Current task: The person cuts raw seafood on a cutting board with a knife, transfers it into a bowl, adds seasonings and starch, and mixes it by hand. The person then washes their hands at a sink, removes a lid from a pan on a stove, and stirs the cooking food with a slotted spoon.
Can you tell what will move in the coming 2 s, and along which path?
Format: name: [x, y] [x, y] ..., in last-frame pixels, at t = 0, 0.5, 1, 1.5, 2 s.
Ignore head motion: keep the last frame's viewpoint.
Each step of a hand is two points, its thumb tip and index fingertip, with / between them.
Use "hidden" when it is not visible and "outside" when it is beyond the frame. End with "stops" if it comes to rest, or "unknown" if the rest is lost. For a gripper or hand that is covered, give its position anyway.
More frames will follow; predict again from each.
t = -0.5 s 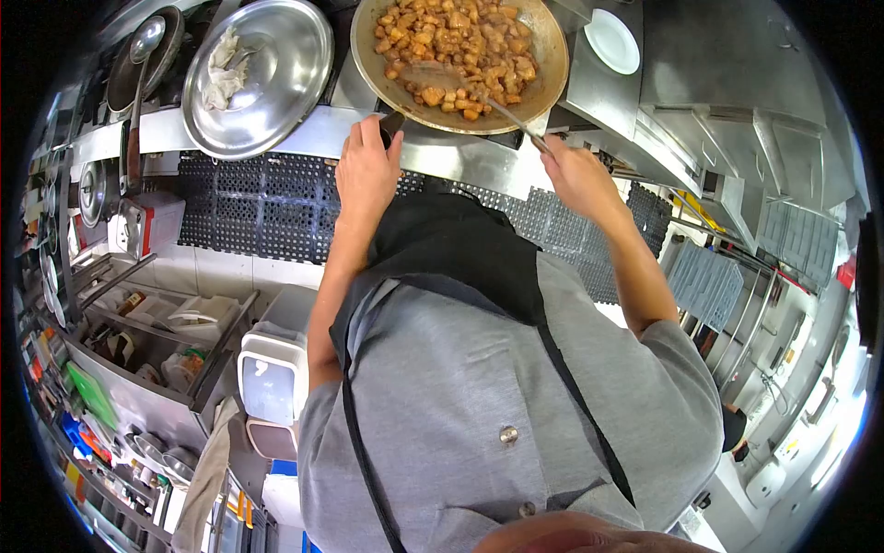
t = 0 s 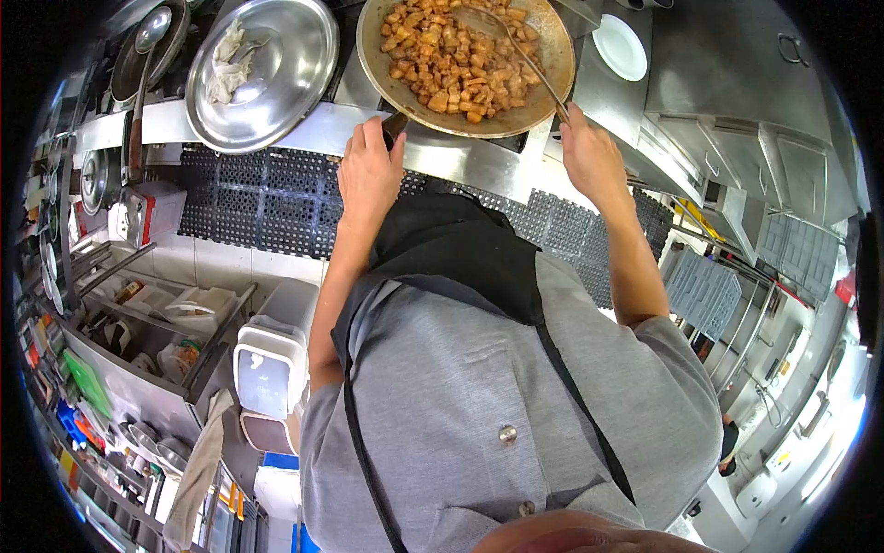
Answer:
metal slotted spoon: [522, 53] [450, 51] [426, 66] [418, 78] [445, 105]
left hand: [402, 138]/[380, 123] [404, 138]/[382, 123] [413, 143]/[393, 134] stops
right hand: [566, 128]/[570, 115] [496, 98]/[498, 84] [459, 106]/[467, 120] [454, 142]/[458, 138] [492, 164]/[496, 142]

